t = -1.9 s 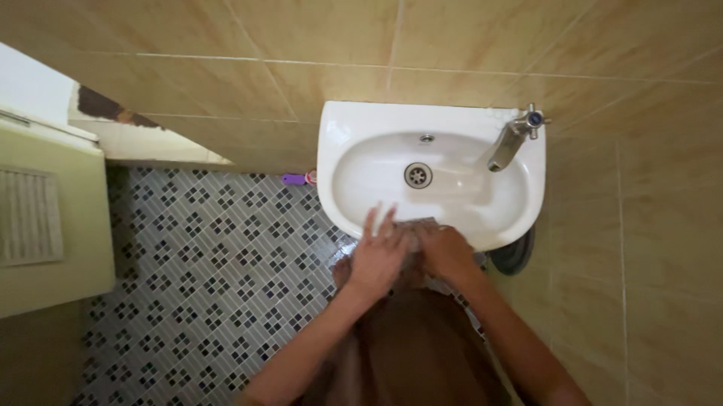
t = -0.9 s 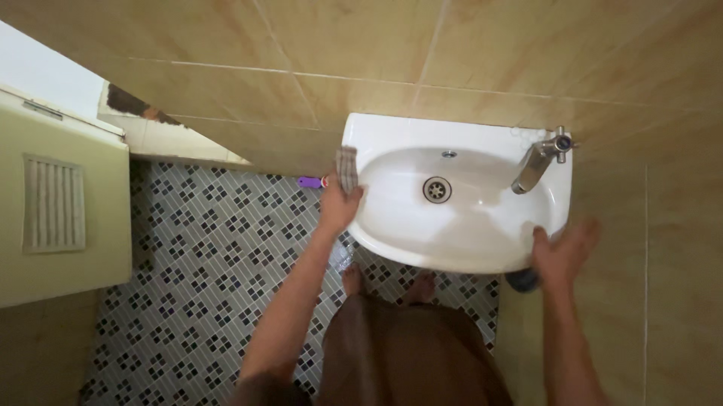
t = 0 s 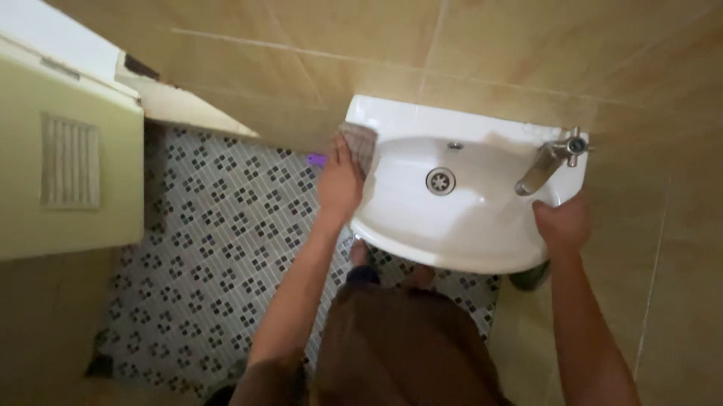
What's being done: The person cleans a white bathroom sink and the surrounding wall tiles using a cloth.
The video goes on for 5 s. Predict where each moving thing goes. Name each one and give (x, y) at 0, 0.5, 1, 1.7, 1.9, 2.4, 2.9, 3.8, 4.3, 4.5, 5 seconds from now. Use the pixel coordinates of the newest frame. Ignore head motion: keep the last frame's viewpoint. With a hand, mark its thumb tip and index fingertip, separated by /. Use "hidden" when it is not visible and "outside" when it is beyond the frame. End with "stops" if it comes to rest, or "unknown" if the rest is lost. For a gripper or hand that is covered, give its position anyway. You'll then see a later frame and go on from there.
gray-brown checked cloth: (356, 149) (364, 133) (369, 139) (375, 135) (364, 130) (378, 130) (385, 137) (407, 135) (478, 138) (394, 132) (492, 145)
left hand: (356, 165)/(336, 140) (396, 157)/(362, 123) (390, 172)/(375, 140) (416, 165)/(386, 125) (402, 145)/(359, 112) (433, 161)/(394, 120) (439, 157)/(399, 124) (435, 165)/(422, 121) (497, 181)/(497, 129) (420, 163)/(405, 118) (505, 185)/(510, 138)
right hand: (535, 209)/(570, 193) (540, 196)/(560, 187) (530, 195)/(565, 194) (527, 191)/(556, 186) (528, 194)/(558, 192) (534, 197)/(557, 197) (528, 196)/(564, 193) (534, 201)/(563, 184) (540, 198)/(567, 183) stops

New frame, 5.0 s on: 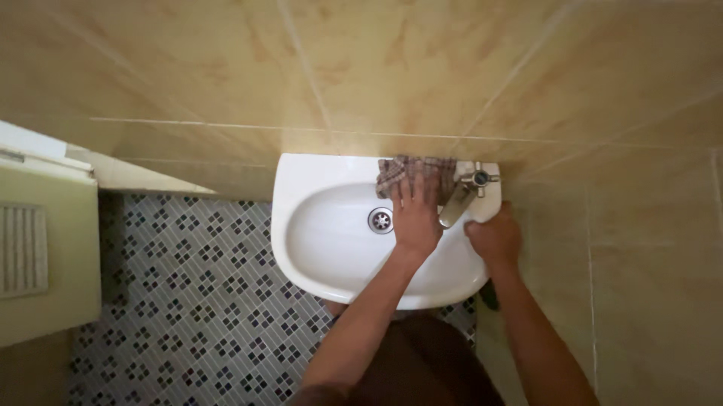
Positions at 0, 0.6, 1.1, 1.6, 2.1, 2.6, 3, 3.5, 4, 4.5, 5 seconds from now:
gray-brown checked cloth: (416, 178) (305, 185) (292, 180) (317, 173) (299, 251) (290, 207) (283, 200) (292, 264) (283, 220) (290, 298) (282, 211)
left hand: (434, 216)/(430, 171) (330, 211)/(314, 168) (329, 202)/(298, 165) (343, 200)/(315, 158) (343, 277)/(308, 247) (298, 220)/(267, 202) (296, 208)/(302, 205) (279, 260)/(275, 235) (276, 193)/(306, 199) (272, 266)/(314, 255) (273, 190)/(301, 194)
right hand: (472, 224)/(496, 210) (473, 226)/(496, 207) (473, 224)/(500, 206) (475, 222)/(502, 203) (471, 227)/(488, 210) (472, 234)/(492, 215) (473, 235)/(485, 223) (478, 237)/(497, 219) (478, 235)/(500, 218) (474, 236)/(492, 220) (477, 235)/(494, 216)

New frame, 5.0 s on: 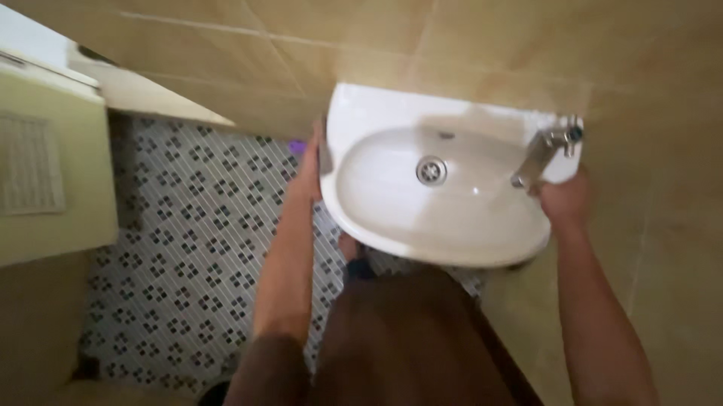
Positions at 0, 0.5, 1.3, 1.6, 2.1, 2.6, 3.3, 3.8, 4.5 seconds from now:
gray-brown checked cloth: (323, 152) (342, 153) (340, 160) (352, 131) (357, 120) (358, 124) (403, 123) (362, 119) (351, 218)
left hand: (316, 128)/(342, 135) (335, 132)/(333, 118) (346, 154)/(319, 146) (357, 132)/(331, 101) (395, 145)/(365, 101) (408, 134)/(361, 100) (448, 137)/(404, 104) (366, 141)/(350, 100) (364, 227)/(320, 208)

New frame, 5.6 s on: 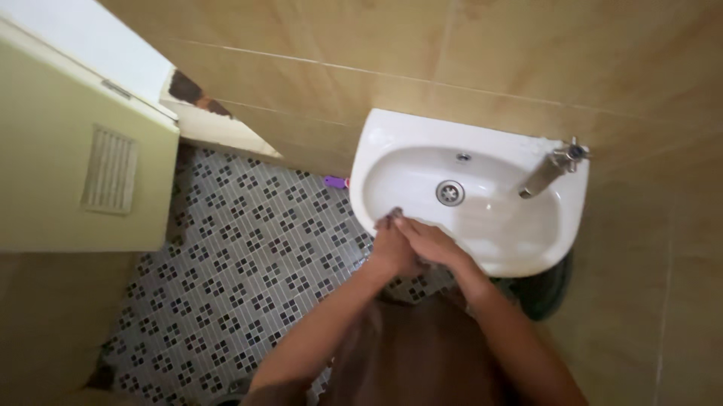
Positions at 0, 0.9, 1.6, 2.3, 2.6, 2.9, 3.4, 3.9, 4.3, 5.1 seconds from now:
gray-brown checked cloth: (392, 220) (442, 224) (464, 245) (516, 225) (454, 199) (495, 234) (509, 201) (487, 224) (502, 198) (495, 189)
left hand: (424, 271)/(414, 222) (487, 276)/(471, 244) (459, 284)/(465, 255) (397, 171)/(400, 126) (394, 171)/(397, 121) (394, 174)/(401, 124) stops
right hand: (405, 222)/(405, 222) (448, 220)/(447, 215) (455, 240)/(462, 223) (497, 236)/(501, 213) (439, 228)/(445, 203) (488, 257)/(483, 239) (489, 221)/(501, 194) (467, 235)/(475, 221) (476, 216)/(505, 185) (468, 210)/(505, 178)

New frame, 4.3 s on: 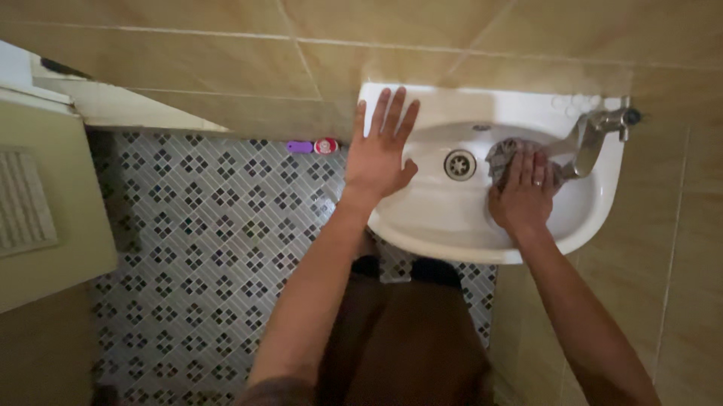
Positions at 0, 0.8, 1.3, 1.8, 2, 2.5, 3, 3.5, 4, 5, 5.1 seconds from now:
gray-brown checked cloth: (520, 165) (517, 159) (526, 197) (507, 238) (577, 209) (600, 168) (612, 210) (600, 157) (591, 187) (588, 175) (598, 170)
left hand: (412, 166)/(413, 101) (408, 163)/(413, 99) (409, 161)/(415, 100) (405, 160)/(413, 97) (400, 151)/(418, 96) (393, 151)/(413, 95) (392, 150)/(407, 94) (391, 147)/(406, 94) (395, 149)/(408, 93) (398, 141)/(412, 84) (400, 144)/(411, 84)
right hand: (492, 188)/(523, 149) (486, 184)/(528, 146) (500, 205)/(509, 195) (475, 253)/(470, 230) (538, 233)/(542, 217) (567, 182)/(612, 144) (610, 214)/(622, 199) (578, 168)/(606, 141) (566, 191)/(575, 191) (569, 184)/(596, 147) (571, 181)/(626, 140)

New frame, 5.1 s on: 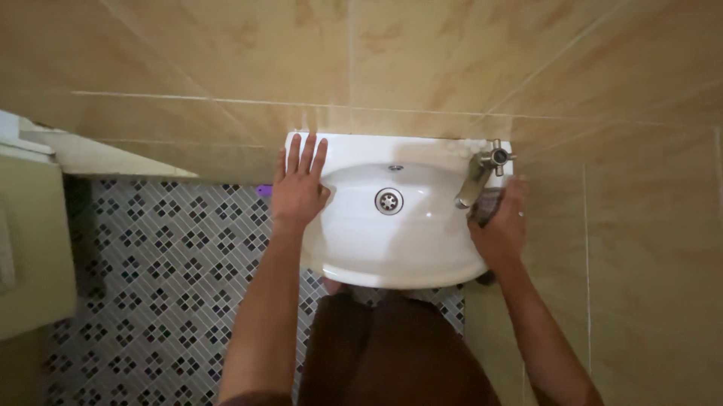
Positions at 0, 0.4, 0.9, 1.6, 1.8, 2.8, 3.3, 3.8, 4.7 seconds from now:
gray-brown checked cloth: (489, 206) (465, 266) (432, 271) (438, 231) (382, 252) (449, 246) (406, 269) (438, 244) (436, 230)
right hand: (471, 216)/(505, 181) (432, 275)/(447, 246) (416, 261)/(424, 255) (398, 237)/(413, 217) (372, 262)/(362, 245) (427, 266)/(419, 254) (396, 261)/(396, 249) (401, 265)/(403, 238) (410, 254)/(408, 210)

